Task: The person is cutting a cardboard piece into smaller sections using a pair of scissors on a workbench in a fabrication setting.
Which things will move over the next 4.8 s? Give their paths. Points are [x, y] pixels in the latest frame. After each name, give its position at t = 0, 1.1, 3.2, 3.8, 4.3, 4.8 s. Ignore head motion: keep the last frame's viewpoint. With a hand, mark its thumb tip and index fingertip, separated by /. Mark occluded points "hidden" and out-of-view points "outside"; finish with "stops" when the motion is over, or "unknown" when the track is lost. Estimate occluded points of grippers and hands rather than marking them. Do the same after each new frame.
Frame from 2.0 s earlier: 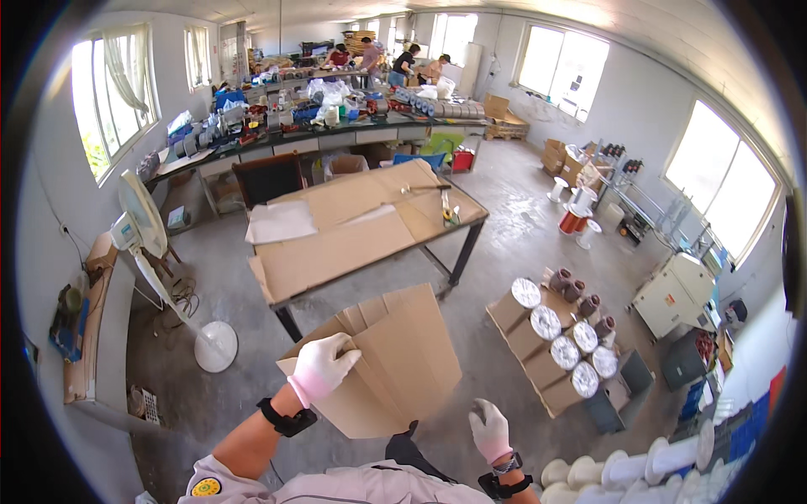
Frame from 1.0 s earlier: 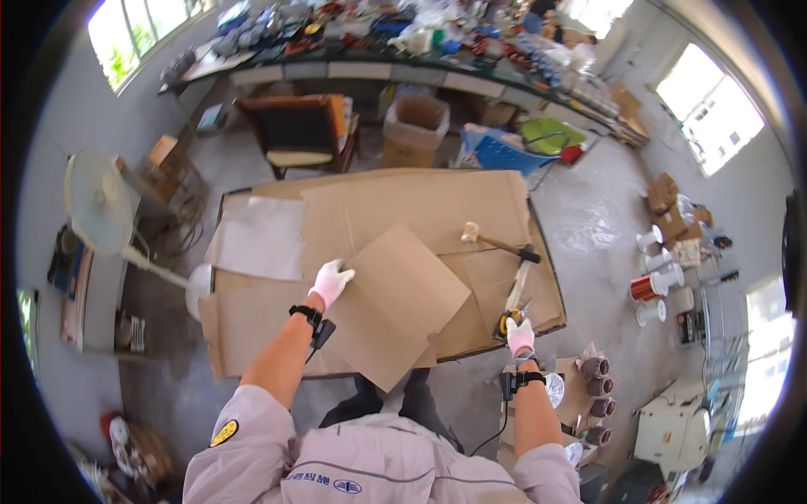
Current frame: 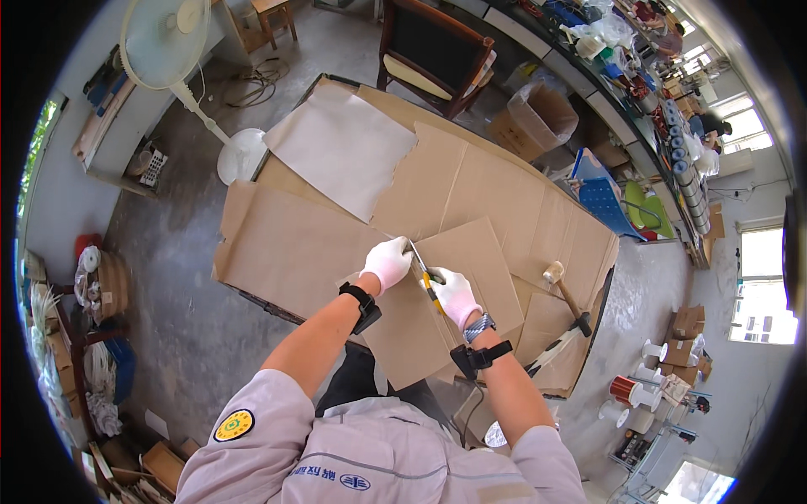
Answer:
creased brown cardboard piece: [431, 302] [437, 303] [428, 311] [420, 321] stops
yellow and green handled scissors: [429, 281] [517, 331] [417, 280] [425, 285] [421, 287] [435, 308]
left hand: [410, 252]/[406, 250] [414, 262]/[413, 254] [390, 297]/[392, 289] [391, 302]/[394, 297] [387, 302]/[390, 297] [395, 305]/[398, 300]
right hand: [427, 280]/[428, 273] [481, 337]/[502, 319] [412, 277]/[421, 264] [420, 295]/[430, 277] [419, 294]/[427, 276] [429, 317]/[441, 298]

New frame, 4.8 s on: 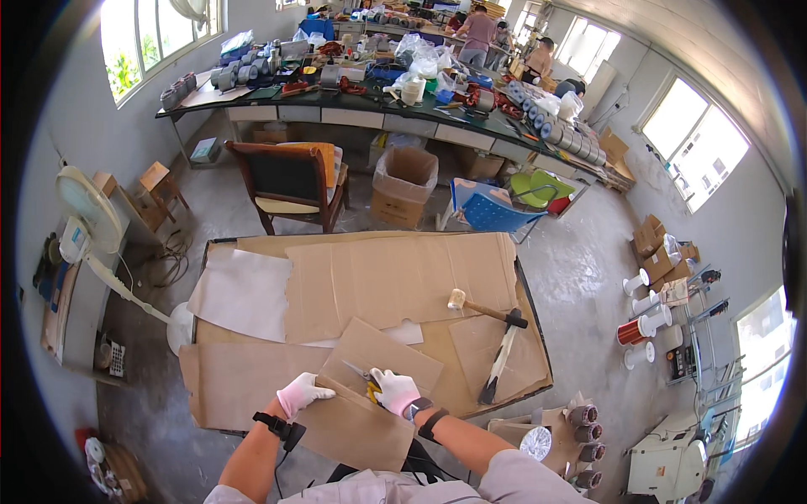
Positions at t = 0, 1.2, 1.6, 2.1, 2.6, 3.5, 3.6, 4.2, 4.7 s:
creased brown cardboard piece: [368, 396] [297, 365] [318, 350] [328, 345] [306, 357] [292, 391] [293, 389] [292, 389] [299, 392]
yellow and green handled scissors: [369, 382] [451, 385] stops
left hand: [335, 394]/[338, 390] [192, 381]/[204, 381] [231, 389]/[219, 374] [329, 365]/[320, 345] [262, 423]/[256, 426] [210, 437]/[213, 434] [208, 435]/[212, 432] [202, 441]/[205, 437] [207, 442]/[210, 437]
right hand: [375, 392]/[376, 373] [409, 388]/[418, 365] [352, 379]/[356, 351] [355, 349]/[357, 342] [361, 362]/[359, 344] [344, 400]/[343, 375] [344, 396]/[343, 375] [360, 394]/[358, 374] [344, 415]/[336, 394]

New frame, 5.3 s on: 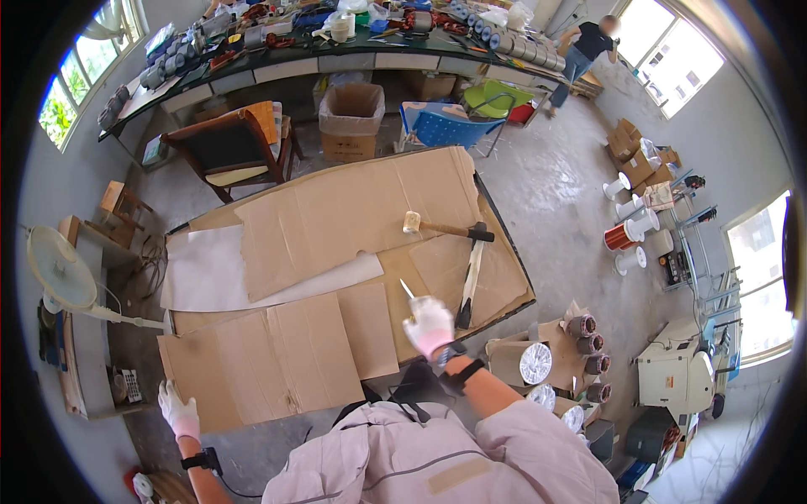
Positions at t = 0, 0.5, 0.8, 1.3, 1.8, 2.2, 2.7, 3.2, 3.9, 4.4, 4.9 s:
creased brown cardboard piece: [258, 363] [262, 366] [262, 366] [262, 366] [262, 366] [262, 366] [288, 365] [382, 301] [399, 304] [397, 307] [386, 304]
yellow and green handled scissors: [415, 302] [415, 302] [415, 302] [409, 300] [428, 293] [411, 329] [439, 354] [520, 350] [536, 333] [496, 301] [498, 300]
wooden mallet with black grip: [445, 228] [445, 228] [445, 228] [445, 228] [429, 254] [395, 290] [424, 313] [532, 306] [549, 287] [490, 268] [489, 271]
flat pale stick with black ends: [472, 273] [485, 296] [482, 307] [463, 255] [440, 265] [424, 295] [452, 315] [541, 318] [550, 302] [499, 270] [503, 270]
left hand: [188, 404]/[173, 383] [419, 332]/[398, 318] [427, 317]/[406, 308] [406, 294]/[403, 293] [421, 280]/[418, 277] [379, 327]/[371, 318] [307, 362]/[299, 355] [501, 288]/[486, 275] [451, 313]/[431, 289] [330, 336]/[305, 319] [338, 344]/[313, 325]
right hand: [409, 321]/[417, 304] [483, 328]/[486, 324] [517, 320]/[514, 308] [470, 290]/[467, 284] [434, 292]/[425, 292] [421, 329]/[416, 326] [446, 353]/[444, 348] [529, 354]/[521, 343] [542, 337]/[536, 330] [500, 299]/[500, 295] [503, 299]/[505, 297]

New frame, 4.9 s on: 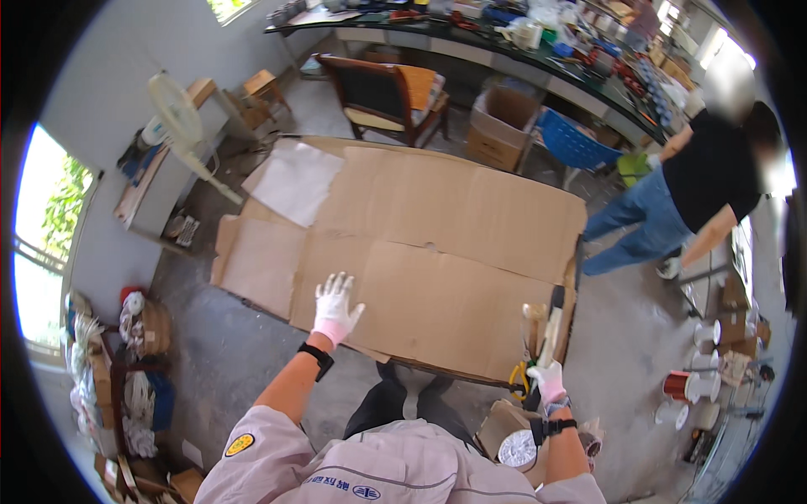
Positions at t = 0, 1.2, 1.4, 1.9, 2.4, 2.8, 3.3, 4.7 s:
creased brown cardboard piece: [429, 306] [429, 306] [429, 306] [429, 306] [429, 306] [429, 309] [431, 303] [413, 343]
yellow and green handled scissors: [523, 368] [246, 317] [225, 298] [200, 314] [214, 360] [232, 386] [238, 371] [250, 315]
wooden mallet with black grip: [531, 334] [249, 276] [225, 265] [213, 283] [233, 338] [255, 374] [259, 352] [270, 300]
flat pale stick with black ends: [549, 343] [259, 273] [234, 259] [220, 286] [238, 353] [259, 392] [265, 368] [263, 314]
cardboard-covered work table: [406, 252] [406, 252] [406, 252] [406, 252] [404, 239] [396, 252] [395, 250] [390, 295]
left hand: [360, 306]/[350, 277] [183, 323]/[185, 317] [182, 316]/[184, 314] [183, 261]/[187, 263] [249, 268]/[258, 266] [239, 258]/[256, 265] [242, 283]/[250, 275] [258, 200]/[261, 189]
right hand: [529, 370]/[533, 369] [248, 308]/[261, 304] [226, 295]/[239, 287] [200, 314]/[214, 310] [213, 364]/[230, 363] [231, 391]/[243, 390] [236, 377]/[245, 373] [242, 361]/[253, 380]

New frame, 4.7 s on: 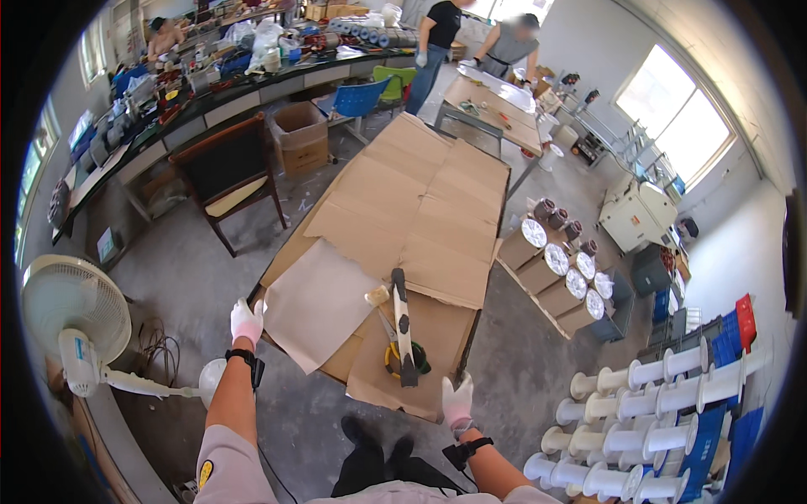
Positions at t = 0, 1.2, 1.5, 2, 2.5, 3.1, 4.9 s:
creased brown cardboard piece: [454, 227] [481, 343] [492, 379] [485, 444] [468, 498] outside outside
yellow and green handled scissors: [397, 350] [448, 464] [466, 491] outside outside outside outside
wooden mallet with black grip: [388, 319] [430, 447] [451, 471] outside outside outside outside
flat pale stick with black ends: [403, 328] [449, 446] [470, 474] outside outside outside outside
cardboard-covered work table: [397, 252] [426, 382] [430, 432] [418, 486] outside outside outside
left hand: [260, 302]/[245, 300] [307, 489]/[296, 490] outside outside outside outside outside
right hand: [445, 379]/[465, 370] [501, 476]/[499, 475] outside/[508, 502] outside outside outside outside

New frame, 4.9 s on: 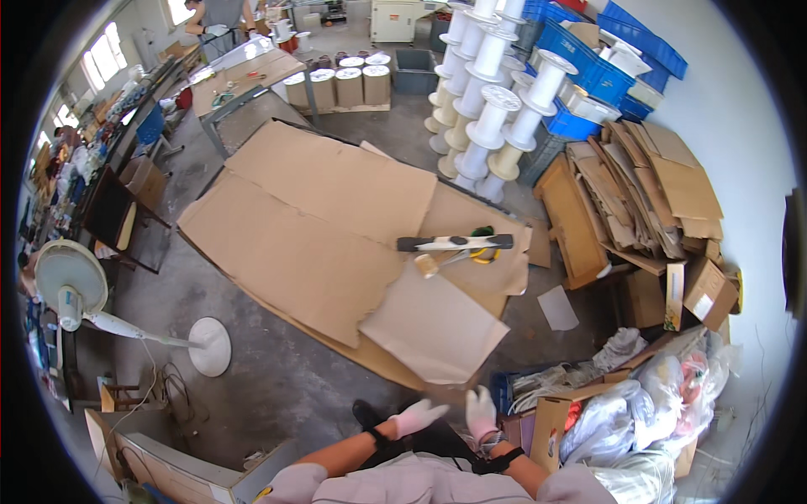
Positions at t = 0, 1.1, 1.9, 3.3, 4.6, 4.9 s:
creased brown cardboard piece: [334, 180] [397, 154] [470, 153] [474, 158] stops
yellow and green handled scissors: [474, 253] [536, 166] [586, 157] hidden hidden hidden
wooden mallet with black grip: [446, 261] [522, 184] [580, 174] [574, 194] [538, 173] [450, 198]
flat pale stick with black ends: [455, 243] [524, 168] [580, 161] [578, 182] [540, 159] [446, 177]
cardboard-covered work table: [353, 246] [429, 206] [491, 205] [481, 206] stops
left hand: [444, 408]/[433, 411] [282, 275]/[294, 277] [414, 279]/[419, 296] [507, 248]/[488, 233] [454, 296]/[440, 291] [351, 379]/[345, 377]
right hand: [471, 392]/[477, 388] [525, 282]/[516, 287] [590, 259]/[582, 266] [588, 186]/[584, 177] [549, 173]/[549, 148] [456, 202]/[449, 175]

